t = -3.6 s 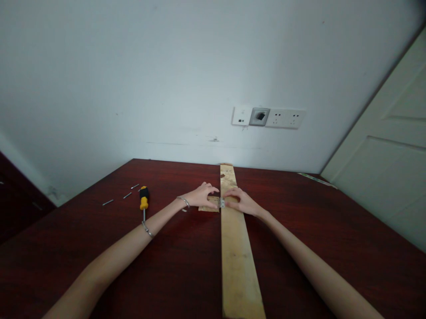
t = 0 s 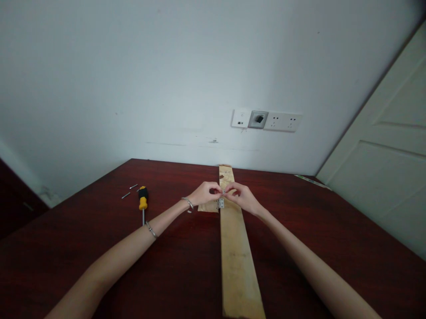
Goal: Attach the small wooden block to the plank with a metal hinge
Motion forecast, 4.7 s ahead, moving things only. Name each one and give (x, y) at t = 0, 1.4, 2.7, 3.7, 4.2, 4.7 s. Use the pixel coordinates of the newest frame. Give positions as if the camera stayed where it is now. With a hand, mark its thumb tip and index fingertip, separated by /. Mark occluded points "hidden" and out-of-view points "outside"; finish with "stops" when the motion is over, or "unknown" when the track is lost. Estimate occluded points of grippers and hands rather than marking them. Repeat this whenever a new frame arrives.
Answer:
left hand: (222, 195)/(223, 197) (215, 186)/(217, 189) (215, 187)/(217, 190) (214, 188)/(216, 191) (204, 180)/(206, 181) (131, 187)/(130, 190)

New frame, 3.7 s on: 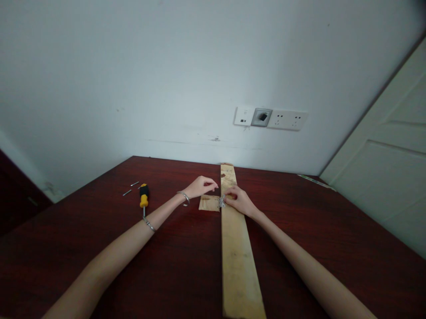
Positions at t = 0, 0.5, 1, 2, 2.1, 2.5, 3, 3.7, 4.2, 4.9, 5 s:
silver screw: (126, 192) (126, 192) (126, 192) (139, 178) (154, 174) (213, 184) (213, 184) (221, 190) (223, 192) (224, 200) (224, 200)
left hand: (216, 187)/(217, 190) (206, 179)/(207, 179) (132, 185)/(131, 187) (138, 181)/(137, 183) (153, 177)/(153, 178) (210, 187)/(209, 187) (213, 187)/(212, 189) (219, 194)/(219, 195) (219, 193)/(219, 194) (211, 184)/(211, 184) (210, 183)/(210, 184)

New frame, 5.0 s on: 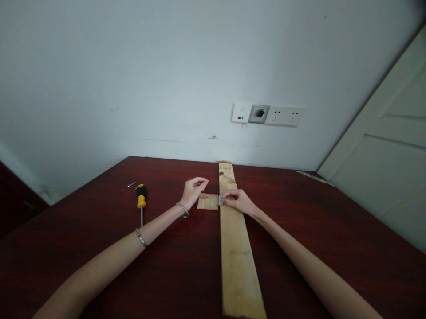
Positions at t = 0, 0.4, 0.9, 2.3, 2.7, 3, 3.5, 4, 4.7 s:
silver screw: (132, 184) (132, 184) (132, 184) (132, 183) (152, 163) (205, 164) (223, 176) (225, 181) (228, 187)
left hand: (209, 182)/(209, 182) (208, 182)/(208, 182) (209, 182)/(209, 183) (132, 185)/(129, 186) (153, 166)/(151, 168) (203, 167)/(203, 168) (223, 181)/(222, 182) (225, 185)/(225, 185) (208, 214)/(210, 195)
right hand: (222, 201)/(222, 200) (222, 203)/(222, 202) (228, 198)/(226, 198) (230, 196)/(228, 198) (230, 195)/(228, 197) (228, 193)/(225, 193) (227, 181)/(225, 178) (225, 183)/(225, 184) (227, 188)/(227, 189)

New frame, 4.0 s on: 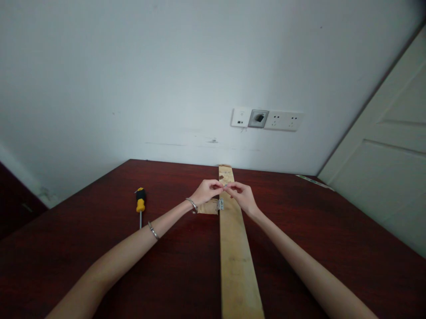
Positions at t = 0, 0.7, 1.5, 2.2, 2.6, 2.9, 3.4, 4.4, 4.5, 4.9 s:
silver screw: (224, 186) (228, 192) (227, 193) (225, 193) (225, 193) (223, 194) (217, 198) stops
left hand: (225, 190)/(224, 189) (208, 219)/(210, 199) (208, 215)/(210, 200) stops
right hand: (225, 188)/(225, 189) (227, 192)/(227, 194) (227, 194)/(227, 195) (225, 195)/(224, 195) (224, 195)/(223, 196) (223, 195)/(222, 195) (219, 197)/(218, 197) (218, 200)/(217, 200) stops

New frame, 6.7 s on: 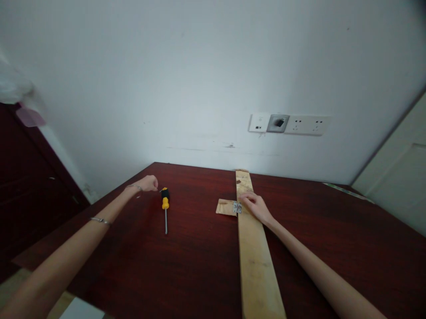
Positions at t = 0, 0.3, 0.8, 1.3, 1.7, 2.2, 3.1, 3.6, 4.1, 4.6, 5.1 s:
silver screw: hidden hidden (162, 189) (187, 172) (229, 180) (234, 189) (238, 200) (234, 206) stops
left hand: (156, 189)/(156, 190) (159, 191)/(159, 193) (160, 190)/(158, 192) (185, 176)/(185, 177) (227, 184)/(226, 185) (234, 193)/(232, 194) (233, 212)/(234, 195) (231, 220)/(233, 200) (231, 219)/(232, 203) stops
right hand: (242, 197)/(239, 200) (242, 198)/(239, 201) (243, 199)/(240, 202) (245, 198)/(241, 201) (244, 197)/(240, 200) (244, 195)/(240, 190) (238, 200)/(238, 200) (235, 206)/(235, 206) (235, 208)/(235, 208) stops

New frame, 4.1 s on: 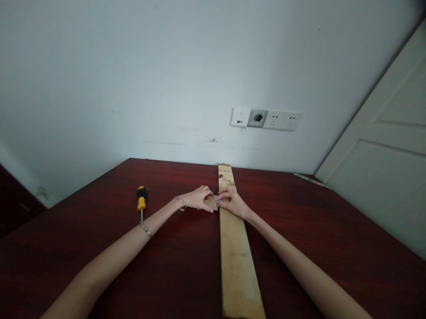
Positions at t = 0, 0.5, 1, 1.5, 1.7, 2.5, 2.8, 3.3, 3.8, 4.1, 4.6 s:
yellow and black screwdriver: (142, 202) (142, 202) (142, 202) (142, 202) (142, 202) (142, 202) (142, 202) (142, 204) (153, 194) (178, 165) (214, 159)
left hand: (213, 214)/(214, 197) (214, 213)/(213, 198) (214, 212)/(213, 199) (214, 213)/(214, 199) (213, 214)/(214, 197) (160, 178)/(157, 177) (148, 188)/(139, 192) (150, 194)/(143, 189) (161, 182)/(155, 180) (185, 152)/(182, 146) (222, 146)/(221, 129)
right hand: (217, 203)/(216, 203) (217, 204)/(216, 204) (217, 204)/(216, 204) (220, 202)/(215, 197) (226, 194)/(220, 191) (237, 186)/(233, 186) (233, 190)/(230, 192) (231, 187)/(227, 189) (236, 180)/(232, 181) (230, 167)/(225, 164) (222, 161)/(221, 146)

